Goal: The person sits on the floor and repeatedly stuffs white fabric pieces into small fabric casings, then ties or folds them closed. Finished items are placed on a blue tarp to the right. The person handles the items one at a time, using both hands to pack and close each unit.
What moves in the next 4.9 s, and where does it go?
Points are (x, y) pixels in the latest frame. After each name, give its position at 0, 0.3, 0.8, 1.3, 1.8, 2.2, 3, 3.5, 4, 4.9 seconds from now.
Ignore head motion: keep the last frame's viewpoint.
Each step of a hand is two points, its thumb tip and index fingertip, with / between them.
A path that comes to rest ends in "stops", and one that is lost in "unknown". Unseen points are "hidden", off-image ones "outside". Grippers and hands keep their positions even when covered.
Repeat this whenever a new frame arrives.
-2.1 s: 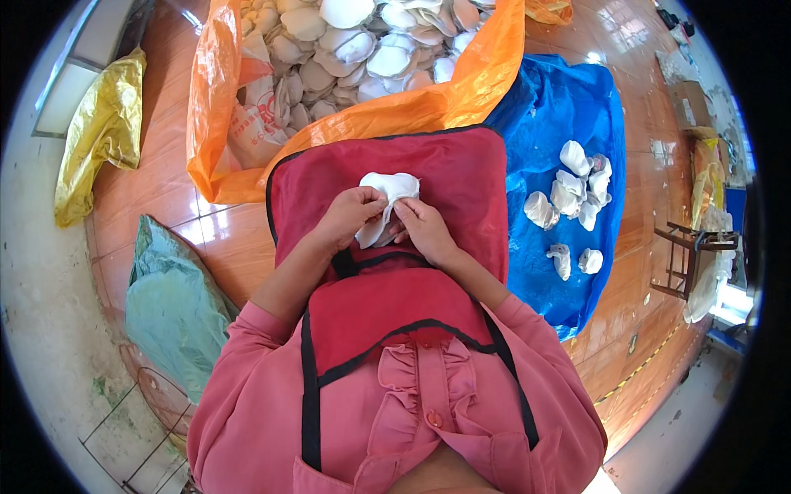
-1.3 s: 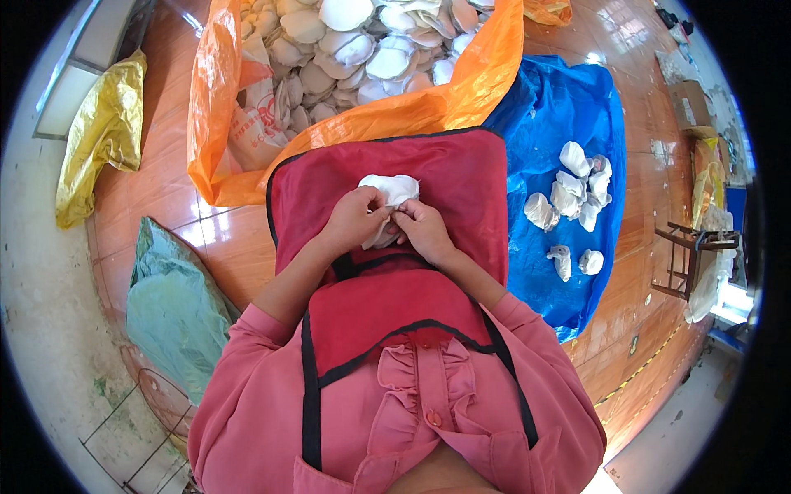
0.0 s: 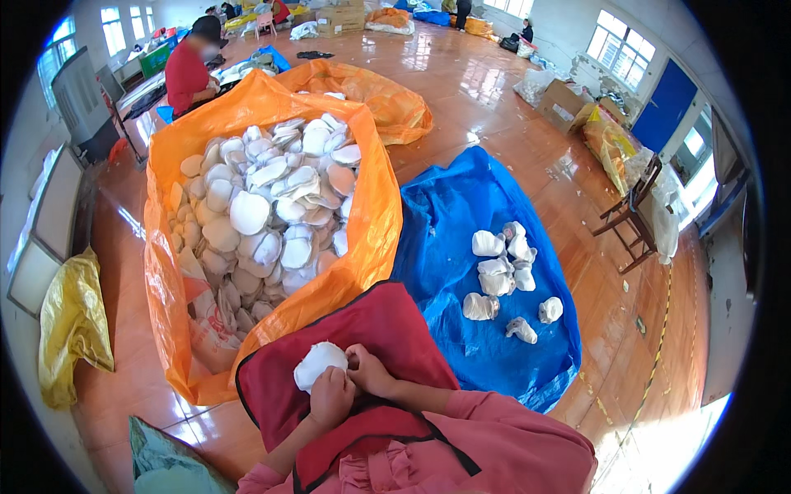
white padded fabric piece: (323, 368) (320, 358) (335, 374) (329, 378) (344, 368) (350, 376) (349, 371) (326, 364) (329, 365) (327, 377)
left hand: (348, 379)/(342, 379) (337, 375)/(330, 368) (327, 366)/(320, 353) (323, 366)/(315, 357) (341, 367)/(336, 366) (342, 377)/(338, 369) (354, 375)/(355, 359) (358, 388)/(353, 374) (344, 384)/(341, 370) (331, 384)/(325, 383)
right hand: (341, 370)/(346, 355) (343, 368)/(343, 351) (334, 376)/(329, 363) (334, 378)/(331, 365) (344, 370)/(343, 353) (350, 376)/(346, 363) (346, 374)/(345, 363) (341, 361)/(345, 344) (335, 360)/(340, 345) (329, 376)/(319, 359)

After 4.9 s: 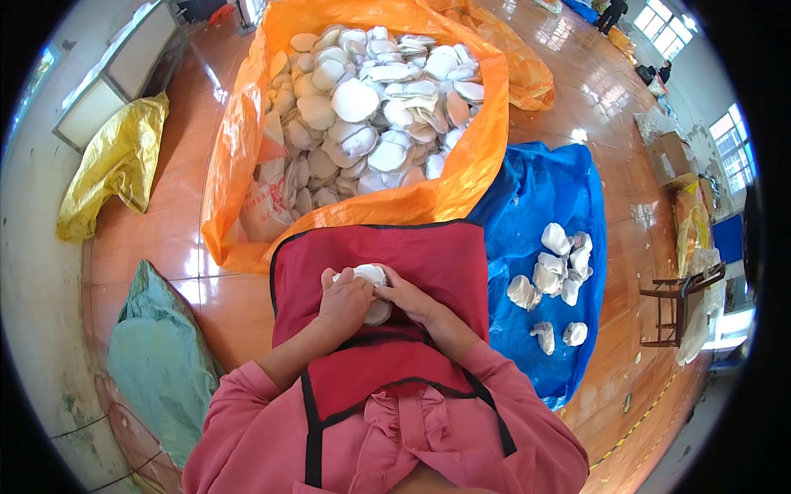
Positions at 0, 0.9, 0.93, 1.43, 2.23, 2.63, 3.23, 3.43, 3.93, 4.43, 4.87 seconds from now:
white padded fabric piece: (370, 288) (379, 282) (379, 284) (367, 295) (375, 335) (377, 335) (373, 335) (376, 335) (387, 339) (383, 325) (386, 331)
left hand: (371, 296)/(365, 293) (378, 295)/(379, 277) (378, 294)/(380, 276) (359, 300)/(367, 282) (363, 350)/(384, 330) (364, 338)/(382, 320) (361, 355)/(375, 325) (367, 361)/(377, 324) (380, 366)/(382, 327) (379, 345)/(376, 315) (378, 353)/(383, 320)
right hand: (373, 287)/(368, 267) (384, 293)/(390, 272) (384, 295)/(389, 274) (413, 274)/(407, 258) (399, 344)/(369, 318) (395, 345)/(379, 322) (383, 335)/(381, 318) (382, 334)/(381, 319) (393, 342)/(383, 326) (397, 328)/(382, 309) (399, 299)/(390, 311)

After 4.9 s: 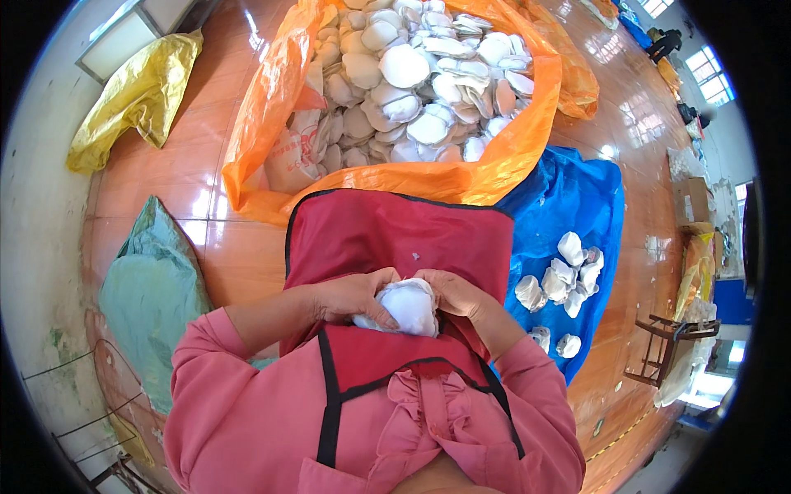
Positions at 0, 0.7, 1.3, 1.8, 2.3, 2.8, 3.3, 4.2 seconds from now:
white padded fabric piece: (404, 308) (402, 316) (403, 316) (409, 324) (405, 318) (404, 312) (407, 302) (398, 294)
left hand: (395, 330)/(403, 295) (398, 334)/(409, 304) (401, 317)/(409, 301) (389, 323)/(400, 309) (382, 333)/(400, 301) (388, 325)/(395, 295) (397, 311)/(398, 284) (389, 306)/(389, 280)
right hand: (423, 277)/(409, 287) (419, 312)/(409, 303) (415, 309)/(415, 297) (427, 344)/(410, 303) (414, 335)/(409, 302) (413, 336)/(408, 298) (406, 327)/(412, 286) (405, 315)/(404, 280)

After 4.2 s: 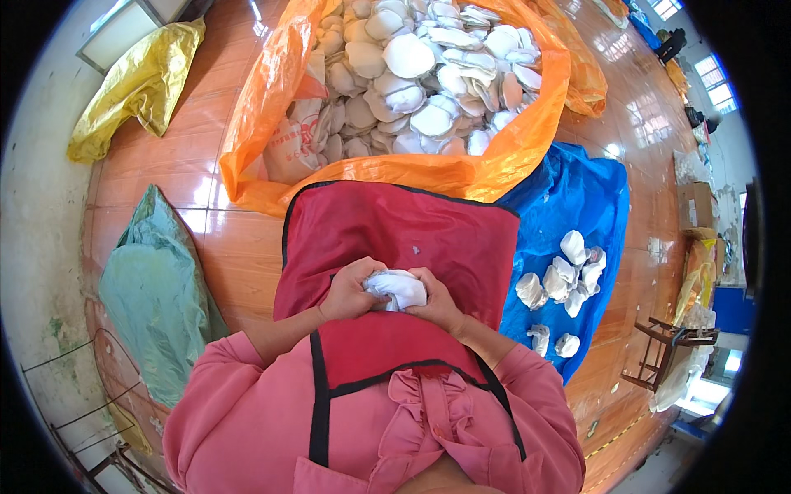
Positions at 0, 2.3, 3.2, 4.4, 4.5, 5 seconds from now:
white padded fabric piece: (395, 290) (398, 268) (388, 283) (401, 273) stops
left hand: (386, 303)/(386, 276) (397, 272)/(391, 238) (383, 278)/(387, 243) (406, 276)/(390, 231) (404, 276)/(389, 232) (395, 280)/(396, 243)
right hand: (402, 312)/(402, 276) (403, 274)/(409, 247) (413, 287)/(401, 261) (415, 267)/(418, 262) (413, 269)/(416, 265) (407, 273)/(404, 251)

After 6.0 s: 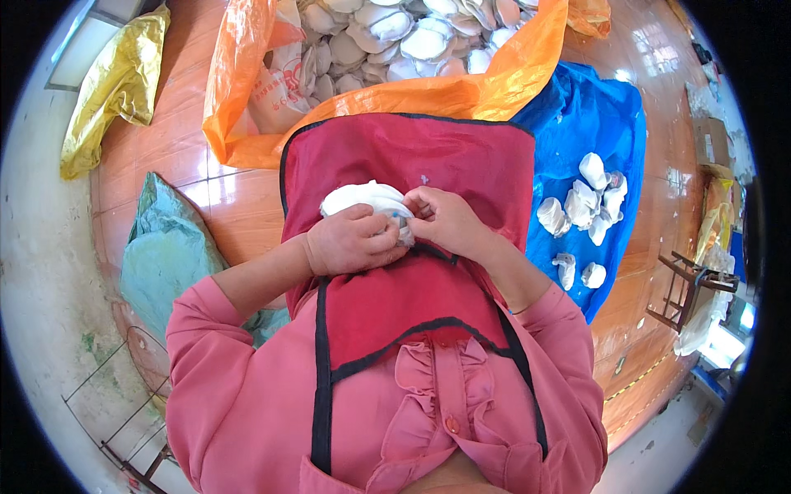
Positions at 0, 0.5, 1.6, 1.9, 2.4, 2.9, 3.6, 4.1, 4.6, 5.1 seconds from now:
white padded fabric piece: (370, 210) (371, 214) (365, 218) (375, 230) (381, 241) (380, 246) (392, 245) (385, 247) (386, 246) (392, 245)
left hand: (382, 249)/(405, 251) (372, 258)/(398, 253) (378, 266)/(397, 261) (374, 243)/(386, 225) (377, 236)/(375, 228) (379, 237)/(382, 226) (385, 233)/(388, 222) (389, 228)/(385, 219) (388, 229)/(388, 222) (392, 241)/(410, 226)
right hand: (412, 225)/(405, 209) (408, 217)/(403, 217) (390, 233)/(394, 233) (385, 241)/(390, 238) (397, 255)/(403, 243) (404, 260)/(409, 243) (403, 246)/(395, 238) (395, 253)/(396, 238) (402, 259)/(409, 242) (401, 230)/(405, 228)

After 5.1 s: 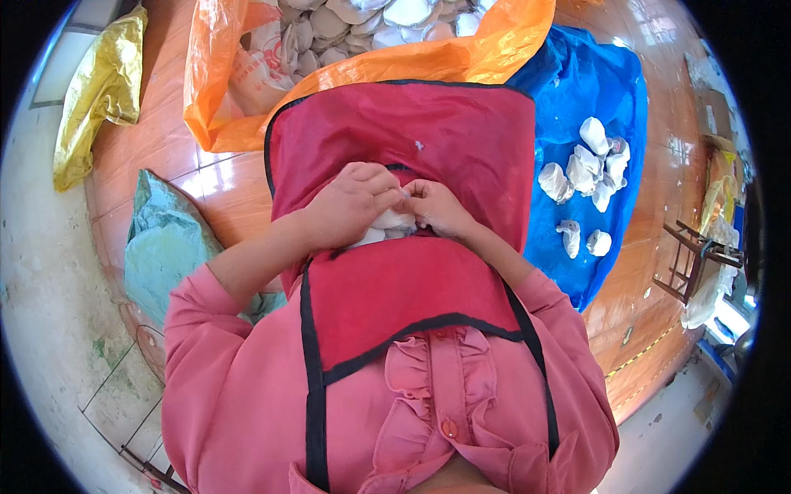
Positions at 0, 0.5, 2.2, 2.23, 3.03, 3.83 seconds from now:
white padded fabric piece: (386, 219) (375, 201) (383, 193) (383, 193) (365, 183) (367, 196)
left hand: (385, 215)/(402, 198) (384, 225)/(388, 215) (365, 197)/(376, 184) (362, 196)/(375, 183) (349, 182)/(352, 164) (352, 204)/(352, 183)
right hand: (395, 203)/(399, 201) (398, 196)/(399, 199) (396, 185)/(380, 179) (395, 188)/(380, 181) (381, 184)/(368, 163) (386, 199)/(372, 171)

